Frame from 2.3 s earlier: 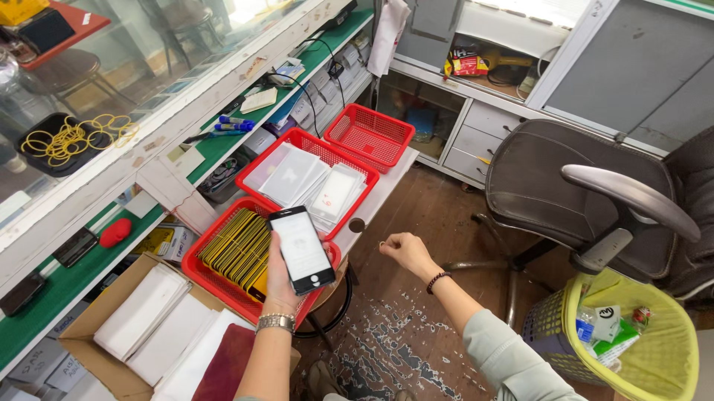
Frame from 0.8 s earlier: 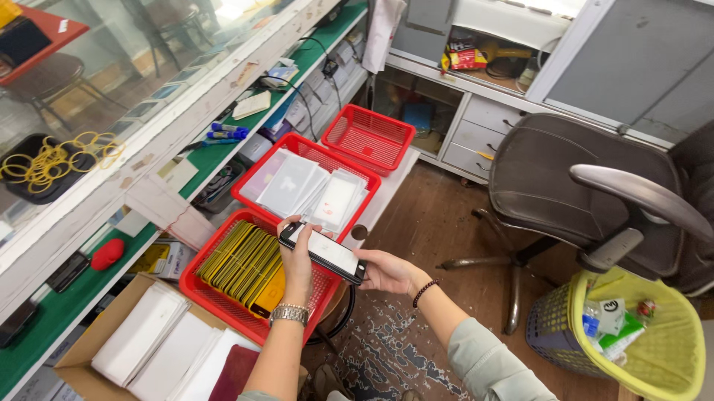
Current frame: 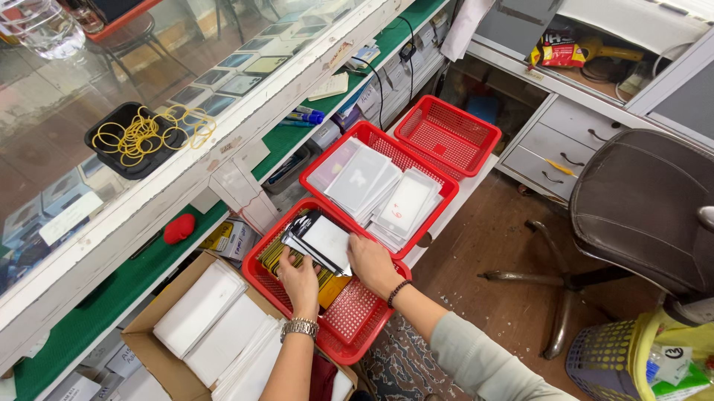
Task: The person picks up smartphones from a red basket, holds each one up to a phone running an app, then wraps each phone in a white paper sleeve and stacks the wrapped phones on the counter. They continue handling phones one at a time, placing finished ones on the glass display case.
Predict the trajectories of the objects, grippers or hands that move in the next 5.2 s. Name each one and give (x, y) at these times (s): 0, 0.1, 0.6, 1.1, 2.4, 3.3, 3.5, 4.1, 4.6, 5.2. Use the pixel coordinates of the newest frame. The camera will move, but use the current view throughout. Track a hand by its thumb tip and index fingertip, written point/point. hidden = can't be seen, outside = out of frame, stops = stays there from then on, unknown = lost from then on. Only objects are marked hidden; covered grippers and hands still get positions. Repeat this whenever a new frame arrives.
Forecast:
black-framed screen protector: hidden hidden hidden hidden hidden (317, 241) (317, 241) (319, 230) (292, 230) (294, 190)
white paper sleeve: hidden hidden hidden hidden hidden (196, 302) (196, 302) (198, 302) (203, 306) (267, 251)
left hand: (307, 255)/(289, 247) (310, 258)/(291, 250) (314, 254)/(299, 247) (365, 288)/(355, 291) (251, 207)/(256, 207) (222, 278)/(216, 285) (206, 298)/(224, 303) (196, 304)/(210, 310) (203, 310)/(209, 311) (264, 244)/(263, 244)
right hand: (348, 252)/(353, 246) (354, 264)/(359, 259) (333, 268)/(325, 237) (369, 241)/(366, 239) (266, 186)/(262, 185) (308, 250)/(315, 213) (311, 248)/(314, 213) (313, 226)/(318, 221) (286, 217)/(281, 222) (294, 181)/(284, 180)

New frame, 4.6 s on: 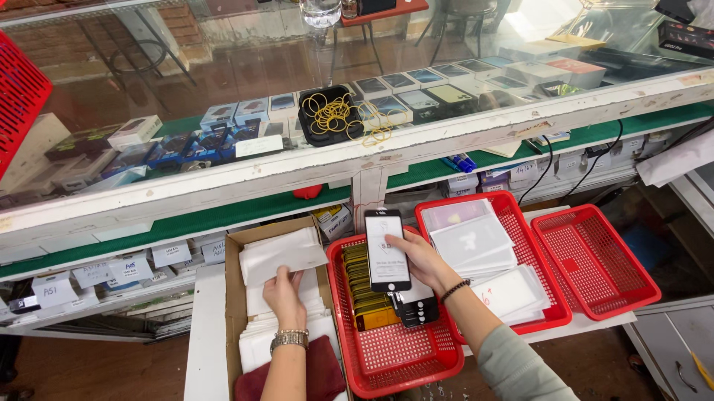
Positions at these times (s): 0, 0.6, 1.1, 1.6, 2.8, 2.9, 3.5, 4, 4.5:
black-framed screen protector: (387, 251) (412, 222) (429, 212) (430, 218) (428, 267) (430, 284) hidden hidden hidden
white paper sleeve: (286, 260) (360, 257) (409, 273) (405, 282) (435, 290) (445, 290) (514, 299) (505, 299) (505, 299)
black-framed screen protector marked 6: hidden (406, 274) (406, 274) (406, 274) (406, 274) (406, 274) (406, 274) (394, 266) (395, 267)
left hand: (284, 263)/(286, 265) (359, 248)/(358, 246) (399, 264)/(397, 263) (394, 260)/(397, 257) (429, 248)/(431, 250) (443, 244)/(442, 246) (373, 256)/(371, 253) (296, 280)/(287, 272) (318, 292)/(282, 273)
right hand: (389, 237)/(382, 237) (417, 214)/(408, 207) (440, 212)/(434, 196) (441, 219)/(435, 206) (454, 228)/(450, 218) (450, 261)/(455, 245) (452, 270)/(458, 249) (388, 282)/(401, 252) (392, 289)/(408, 240)

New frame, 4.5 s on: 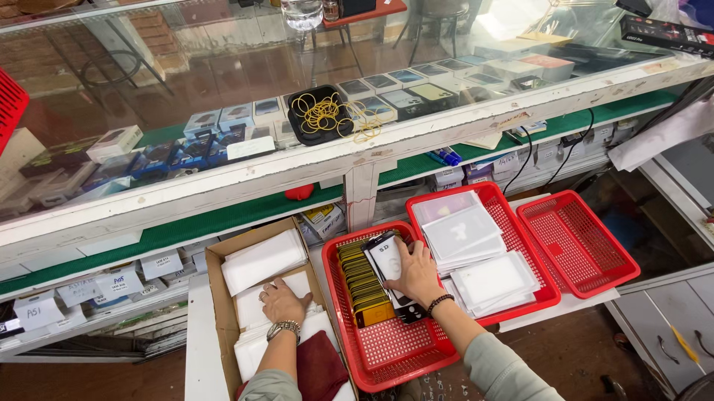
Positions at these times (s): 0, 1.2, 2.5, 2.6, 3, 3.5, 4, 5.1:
black-framed screen protector marked 6: (389, 264) (406, 228) (425, 224) (429, 223) (431, 280) hidden hidden hidden
white paper sleeve: (271, 299) (389, 254) (412, 277) (416, 282) (438, 281) (490, 281) stops
black-framed screen protector: hidden hidden hidden hidden hidden (399, 274) (388, 265) (400, 255)
white paper sleeve: hidden (264, 261) (264, 261) (264, 261) (264, 261) (264, 261) (261, 261) (312, 230)
left hand: (314, 295)/(276, 278) (369, 227)/(370, 227) (405, 248)/(408, 247) (409, 248)/(413, 248) (441, 240)/(438, 243) (371, 249)/(365, 251) (273, 253)/(257, 270) (301, 225)/(302, 221)
right hand: (387, 286)/(400, 237) (405, 252)/(397, 241) (426, 228)/(423, 212) (441, 212)/(439, 195) (450, 256)/(454, 240) (480, 256)/(489, 235) (386, 285)/(396, 258) (400, 250)/(409, 241)

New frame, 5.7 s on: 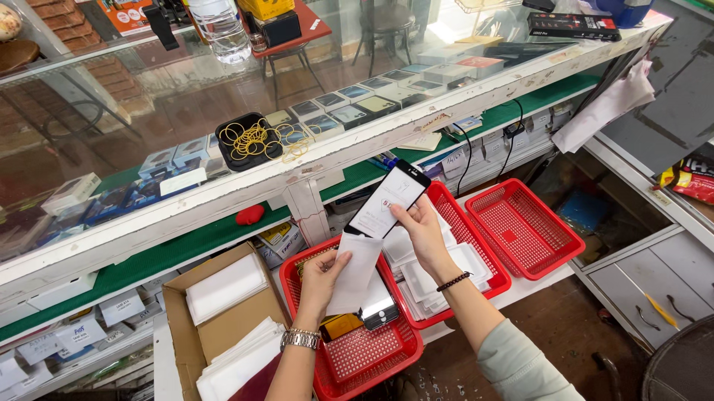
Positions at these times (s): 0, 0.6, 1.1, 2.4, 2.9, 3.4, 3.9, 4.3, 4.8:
black-framed screen protector: (387, 202) (383, 257) hidden hidden hidden hidden hidden hidden hidden
white paper sleeve: (353, 273) (378, 277) (447, 266) stops
black-framed screen protector: hidden hidden (370, 286) (351, 281) (345, 269) (347, 268) (338, 261) (371, 195) (371, 211)
white paper sleeve: (225, 288) (225, 288) (225, 288) (225, 288) (230, 287) (230, 299) (298, 259) (345, 265) (350, 283)
left hand: (350, 256)/(354, 256) (372, 252)/(379, 257) (352, 250)/(343, 249) (333, 267)/(331, 265) (227, 281)/(239, 293) (230, 308)/(241, 318) (298, 256)/(303, 251) (346, 262)/(347, 258) (343, 256)/(352, 257)
right hand: (395, 206)/(396, 190) (403, 225)/(401, 212) (461, 256)/(471, 231) (351, 271)/(360, 248) (352, 252)/(350, 249) (353, 250)/(350, 250) (335, 242)/(330, 240) (388, 188)/(389, 166) (384, 200)/(386, 184)

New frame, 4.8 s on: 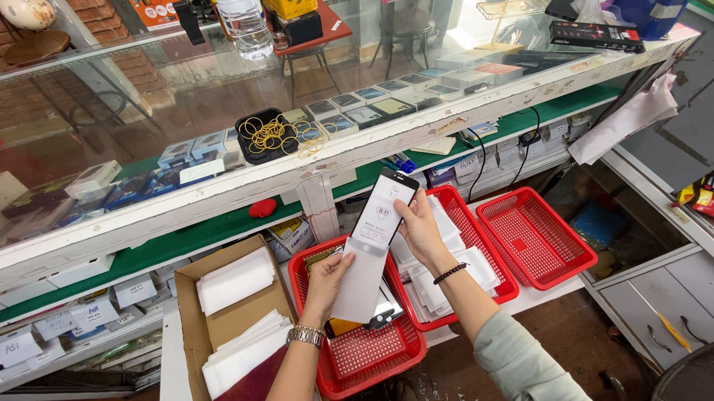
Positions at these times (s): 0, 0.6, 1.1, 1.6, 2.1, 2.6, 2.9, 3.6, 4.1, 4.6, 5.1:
black-framed screen protector: (382, 213) (384, 277) hidden hidden hidden hidden hidden hidden hidden hidden hidden
white paper sleeve: (358, 282) (383, 278) (448, 280) (456, 276) (456, 276) (456, 276) (456, 276) (456, 276) (456, 276) (456, 276) hidden
black-framed screen protector: hidden hidden (362, 282) (362, 282) (357, 273) (369, 273) (349, 249) (394, 195) (382, 212) (369, 274) (452, 264)
white paper sleeve: (235, 281) (235, 281) (235, 281) (235, 281) (240, 280) (235, 289) (262, 258) (370, 269) (358, 283) (368, 278) (453, 264)
left hand: (352, 256)/(360, 257) (386, 235)/(391, 241) (349, 276)/(337, 286) (328, 263)/(327, 269) (230, 284)/(237, 294) (229, 297)/(236, 299) (266, 264)/(264, 268) (368, 266)/(364, 273) (351, 250)/(360, 252) (361, 243)/(369, 244) (298, 266)/(256, 262)
right hand: (395, 202)/(398, 186) (401, 249)/(399, 232) (472, 269)/(477, 243) (351, 302)/(373, 262) (354, 296)/(360, 248) (363, 276)/(366, 231) (347, 246)/(344, 236) (405, 197)/(400, 182) (392, 212)/(389, 196) (379, 241)/(375, 225) (472, 236)/(467, 226)

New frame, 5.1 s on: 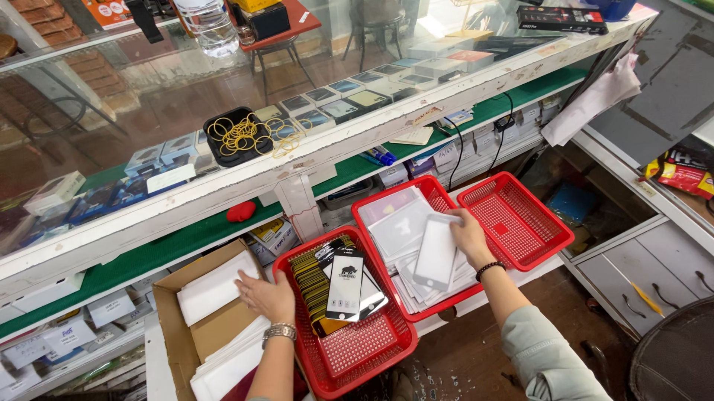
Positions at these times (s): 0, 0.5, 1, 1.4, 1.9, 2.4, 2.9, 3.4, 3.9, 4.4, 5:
white paper sleeve: (436, 252) (437, 267) (444, 258) (444, 258) (444, 258) (444, 258) (444, 258) (444, 258) (444, 258) (444, 258) hidden
screen protector with rhino logo: (345, 285) (345, 285) (328, 279) (307, 247) (297, 248) (292, 245) (321, 223) (357, 195) (348, 207) (335, 252) (441, 247)
white paper sleeve: (216, 287) (216, 287) (216, 287) (216, 287) (225, 276) (221, 275) (305, 254) (341, 267) (333, 275) (335, 266) (439, 245)
left hand: (282, 267)/(237, 266) (316, 267)/(296, 257) (335, 280)/(321, 272) (241, 260)/(225, 265) (230, 286)/(236, 291) (226, 276)/(226, 279) (298, 239)/(301, 237) (341, 248)/(341, 250) (332, 243)/(337, 243) (336, 231)/(338, 235) (381, 247)/(376, 245)
right hand: (454, 223)/(448, 213) (443, 239)/(450, 220) (355, 265)/(364, 256) (338, 253)/(332, 247) (337, 255)/(330, 250) (329, 239)/(322, 235) (344, 220)/(340, 208) (368, 203)/(365, 189) (358, 212)/(356, 195) (352, 211)/(347, 198) (460, 238)/(462, 214)

